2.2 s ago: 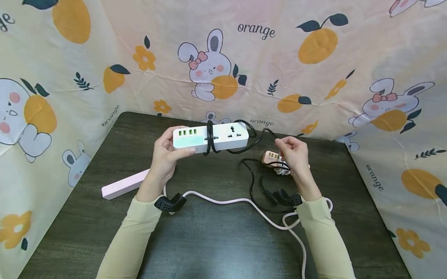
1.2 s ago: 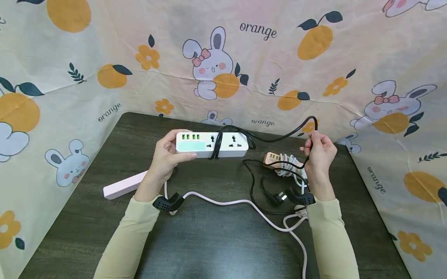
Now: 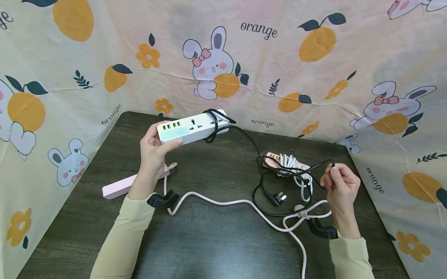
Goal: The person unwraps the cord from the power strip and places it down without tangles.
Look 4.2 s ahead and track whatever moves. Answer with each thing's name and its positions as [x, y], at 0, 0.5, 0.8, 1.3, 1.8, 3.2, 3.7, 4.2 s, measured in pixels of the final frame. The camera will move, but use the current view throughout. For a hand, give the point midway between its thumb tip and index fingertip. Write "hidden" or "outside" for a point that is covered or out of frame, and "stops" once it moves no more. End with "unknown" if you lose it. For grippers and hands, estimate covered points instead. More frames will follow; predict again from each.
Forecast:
white power strip with black cord: [193, 129] [197, 129] [199, 130] [202, 133] [208, 136] [208, 138] [200, 131] [181, 139]
left hand: [176, 132] [179, 133] [180, 133] [183, 135] [188, 138] [189, 139] [179, 133] [161, 138]
right hand: [328, 169] [286, 197] [278, 205] [272, 202] [242, 158] [260, 156] [252, 164] [295, 141]

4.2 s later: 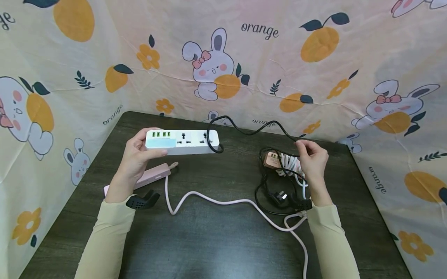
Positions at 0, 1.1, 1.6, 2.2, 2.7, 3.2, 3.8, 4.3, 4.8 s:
white power strip with black cord: [182, 141] [129, 143] [131, 148] [131, 150] [130, 154] stops
left hand: [163, 141] [117, 146] [120, 151] [120, 156] [113, 163] [114, 163] [134, 144] [176, 139] [205, 141]
right hand: [297, 142] [272, 198] [268, 207] [264, 209] [262, 209] [260, 201] [264, 199] [281, 192] [293, 181]

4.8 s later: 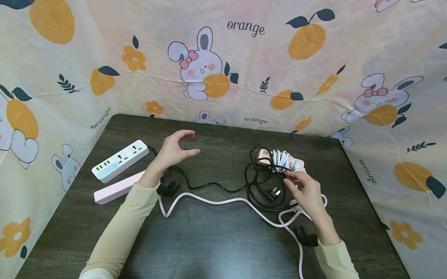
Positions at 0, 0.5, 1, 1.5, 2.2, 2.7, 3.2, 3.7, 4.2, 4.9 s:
peach power strip with white cord: [281, 161] [281, 161] [281, 161] [281, 161] [281, 161] [281, 161] [278, 159] [274, 146] [261, 125] [239, 119]
left hand: [196, 142] [222, 146] [231, 147] [238, 152] [257, 154] [266, 155] [266, 160] [263, 147] [247, 131] [225, 125]
right hand: [286, 178] [294, 169] [300, 163] [298, 161] [299, 160] [300, 160] [298, 162] [296, 151] [285, 135] [265, 116]

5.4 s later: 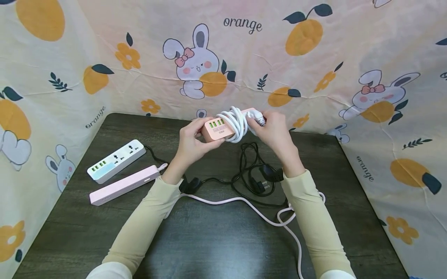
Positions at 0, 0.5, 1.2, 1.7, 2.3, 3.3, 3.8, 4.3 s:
peach power strip with white cord: [231, 125] [232, 132] [234, 137] [233, 136] [229, 138] [226, 129] [228, 133] [234, 141]
left hand: [218, 130] [218, 137] [220, 141] [219, 140] [213, 142] [205, 133] [206, 137] [209, 142]
right hand: [254, 122] [254, 128] [254, 133] [255, 129] [261, 124] [260, 189] [255, 182] unknown

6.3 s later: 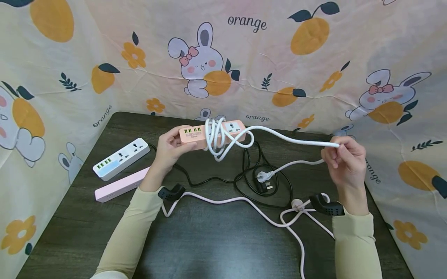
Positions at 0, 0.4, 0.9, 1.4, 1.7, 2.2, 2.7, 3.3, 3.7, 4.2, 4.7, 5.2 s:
peach power strip with white cord: [213, 135] [205, 121] [207, 123] [212, 125] [213, 127] [220, 128] [220, 136] [216, 131] [217, 134] [207, 127] [206, 123] [208, 121]
left hand: [193, 137] [184, 126] [186, 126] [190, 129] [191, 130] [195, 132] [196, 135] [193, 133] [193, 135] [186, 130] [185, 127] [185, 125]
right hand: [333, 147] [305, 175] [278, 200] [265, 211] [262, 208] [228, 157] [241, 136] [257, 158] [274, 136] [329, 134] [287, 187] [267, 212]

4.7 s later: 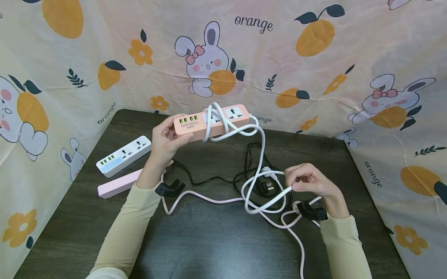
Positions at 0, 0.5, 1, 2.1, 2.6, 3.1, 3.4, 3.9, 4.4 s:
peach power strip with white cord: [212, 122] [213, 120] [215, 123] [221, 127] [222, 130] [221, 131] [219, 129] stops
left hand: [190, 126] [191, 124] [193, 126] [197, 129] [198, 130] [198, 131] [196, 130] stops
right hand: [291, 188] [269, 213] [268, 217] [252, 146] [265, 133] [277, 150] [262, 168] [288, 130] [316, 137]

